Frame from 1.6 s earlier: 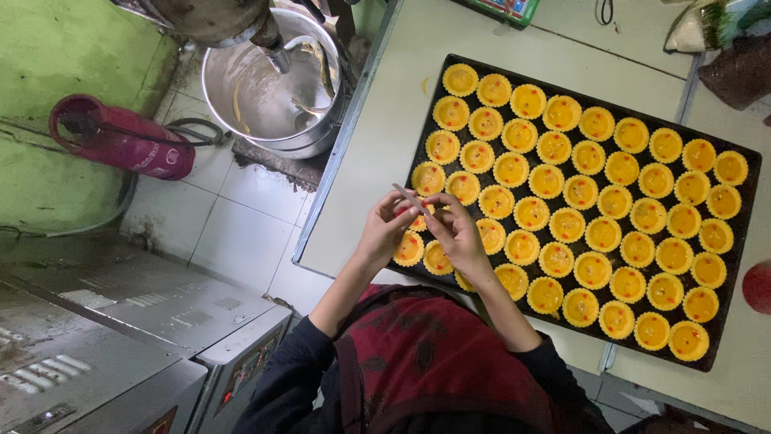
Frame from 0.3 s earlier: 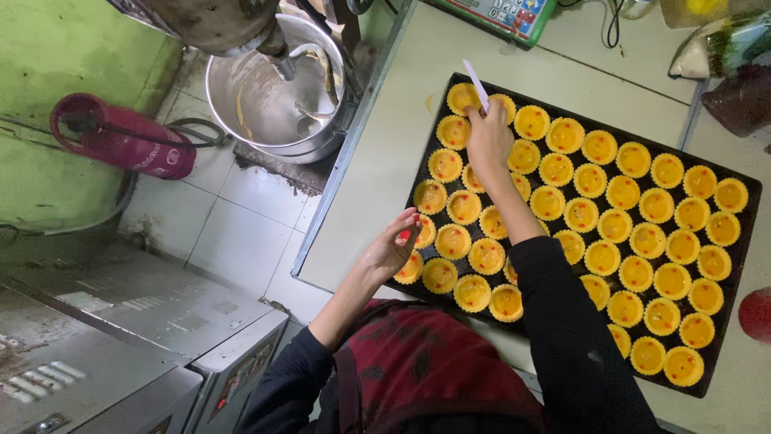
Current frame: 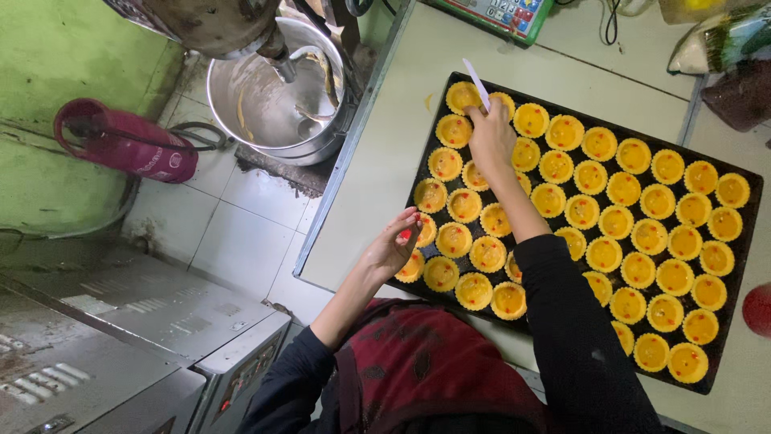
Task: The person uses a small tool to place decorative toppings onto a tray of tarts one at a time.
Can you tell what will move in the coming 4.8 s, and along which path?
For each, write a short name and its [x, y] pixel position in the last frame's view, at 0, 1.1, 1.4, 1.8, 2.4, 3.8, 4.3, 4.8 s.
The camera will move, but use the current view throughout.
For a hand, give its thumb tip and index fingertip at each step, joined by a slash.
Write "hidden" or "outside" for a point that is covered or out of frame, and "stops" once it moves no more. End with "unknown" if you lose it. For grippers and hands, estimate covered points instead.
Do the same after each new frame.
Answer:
small pale plastic knife: [477, 84] [404, 223] [404, 224] [405, 219] [497, 95] [487, 38] [507, 33] [535, 162]
red candied cherry pieces: [406, 235] [389, 229] [395, 231] [404, 235] [406, 225] [415, 222] [399, 227] [399, 230]
right hand: [483, 127]/[465, 113] [423, 236]/[416, 220] [421, 236]/[417, 221] [424, 233]/[422, 222] [488, 119]/[484, 127] [470, 75]/[483, 68] [494, 73]/[494, 54] [529, 171]/[540, 149]

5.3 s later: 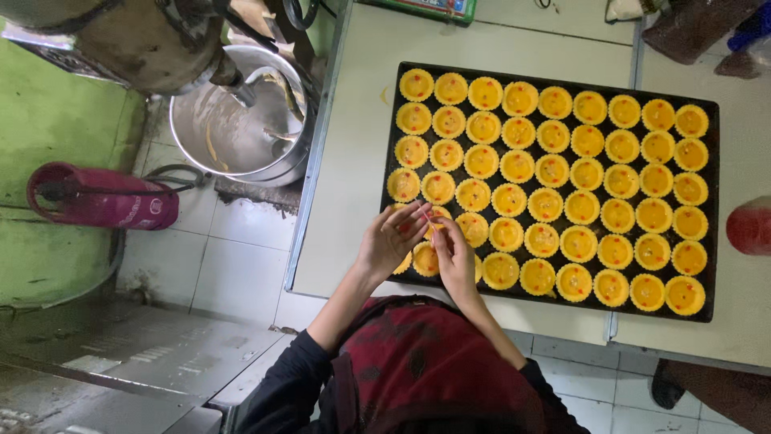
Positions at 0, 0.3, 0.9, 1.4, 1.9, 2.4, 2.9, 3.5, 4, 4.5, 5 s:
small pale plastic knife: [429, 221] [436, 218] [432, 232] [439, 247] [455, 254] [453, 243] [450, 248] [458, 250] [497, 252] [535, 257] [562, 250]
red candied cherry pieces: [423, 217] [414, 229] [424, 227] [424, 238] [433, 242] [438, 256] [438, 260] [443, 258] [483, 256] [512, 254] [524, 257]
left hand: [389, 203]/[419, 202] [393, 204]/[427, 202] [414, 234]/[426, 217] [436, 243]/[433, 232] [438, 248]/[439, 240] [444, 251]/[447, 253] [445, 256]/[446, 259] [450, 257]/[450, 255] [493, 261]/[491, 257] [518, 258]/[519, 255] [534, 262]/[530, 254]
right hand: [436, 230]/[430, 218] [448, 234]/[442, 218] [437, 244]/[429, 230] [429, 250]/[430, 240] [440, 248]/[440, 249] [441, 260]/[451, 259] [438, 261]/[448, 263] [457, 258]/[465, 262] [498, 262]/[499, 262] [535, 266]/[536, 261] [548, 263]/[555, 260]

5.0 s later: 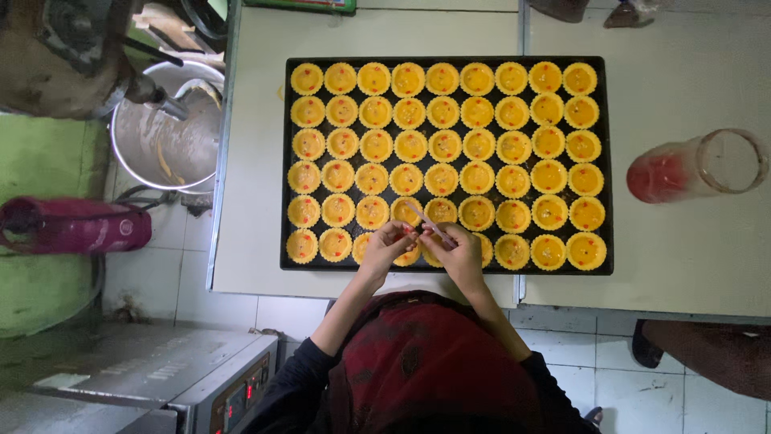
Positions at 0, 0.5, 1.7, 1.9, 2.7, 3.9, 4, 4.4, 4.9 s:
small pale plastic knife: [429, 222] [583, 207] [719, 253] [719, 256] [720, 248] [722, 246] [719, 245] [716, 244] [706, 243]
red candied cherry pieces: [408, 233] [251, 247] [253, 290] [256, 288] stops
left hand: [418, 237]/[414, 230] [248, 241]/[246, 239] [247, 281]/[243, 279] [249, 280]/[246, 278] [251, 275]/[247, 274] stops
right hand: [416, 236]/[423, 232] [571, 190]/[573, 192] [706, 255]/[700, 252] [705, 253]/[707, 250] [695, 248]/[713, 244] [703, 250]/[708, 246] [699, 252]/[705, 245] [698, 248]/[702, 244] [688, 248]/[697, 245]

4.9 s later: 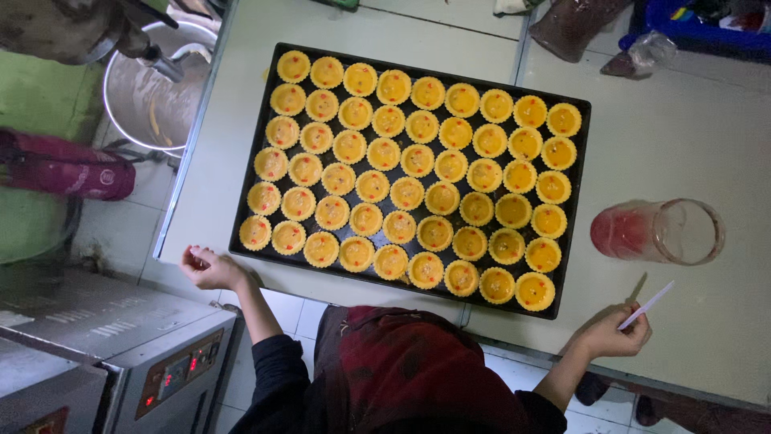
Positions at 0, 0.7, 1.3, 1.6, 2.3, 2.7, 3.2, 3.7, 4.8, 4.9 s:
small pale plastic knife: [646, 306] [645, 304] [642, 303] [642, 302] [644, 303] [643, 303] [643, 303] [643, 304] [571, 127] [557, 125]
right hand: [629, 308]/[637, 307] [630, 310]/[638, 306] [627, 307]/[637, 306] [628, 304]/[637, 304] [629, 303]/[636, 305] [629, 308]/[638, 306] [631, 307]/[639, 307] [629, 306]/[638, 305] [549, 137]/[553, 136] [541, 140]/[546, 139]

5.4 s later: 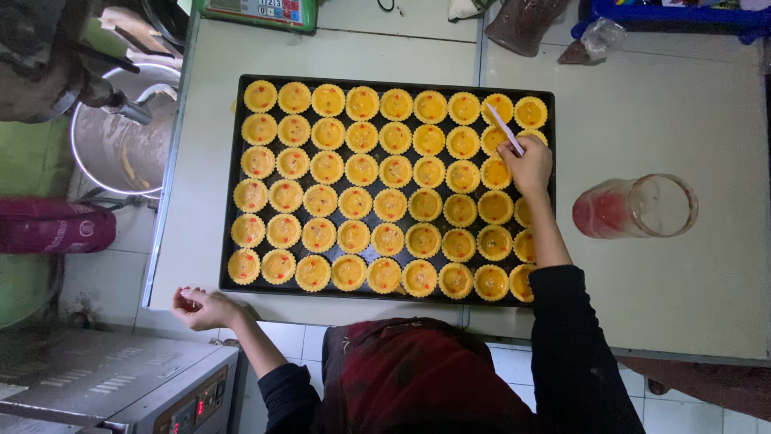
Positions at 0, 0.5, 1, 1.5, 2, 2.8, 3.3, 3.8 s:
small pale plastic knife: [505, 129] [501, 129] [491, 145] [485, 152] [510, 146] [408, 227] [414, 237] [418, 237]
red candied cherry pieces: [188, 303] [188, 302] [189, 301] [189, 300] [186, 302] [391, 235] stops
left hand: [183, 292]/[179, 289] [182, 292]/[179, 290] [184, 292]/[181, 289] [184, 292]/[181, 289] [178, 289]/[173, 292] [415, 229]/[410, 218] [423, 238]/[416, 229] [420, 240]/[413, 228]
right hand: [499, 149]/[504, 146] [505, 141]/[505, 146] [505, 160]/[502, 153] [505, 165]/[497, 154] [508, 163]/[506, 154] [428, 248]/[419, 224] [431, 256]/[422, 233] [434, 257]/[424, 239]

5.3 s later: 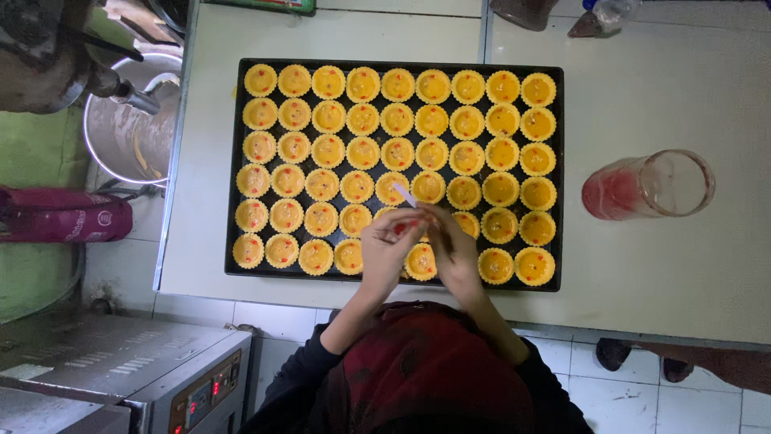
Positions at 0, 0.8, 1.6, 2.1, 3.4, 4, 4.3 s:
small pale plastic knife: [408, 198] [491, 80] [480, 82] [487, 84] [551, 201] [719, 210] [722, 210]
red candied cherry pieces: [401, 228] [392, 213] [390, 206] [387, 210] [451, 272] hidden hidden
left hand: [429, 226]/[421, 208] [409, 209]/[405, 193] [407, 202]/[403, 187] [405, 205]/[404, 194] [459, 254]/[475, 257] [462, 295]/[481, 281] [458, 295]/[477, 275]
right hand: [429, 225]/[420, 203] [486, 114]/[476, 100] [485, 120]/[470, 101] [485, 121]/[474, 116] [507, 241]/[513, 243] [649, 219]/[673, 203] [663, 217]/[665, 207]

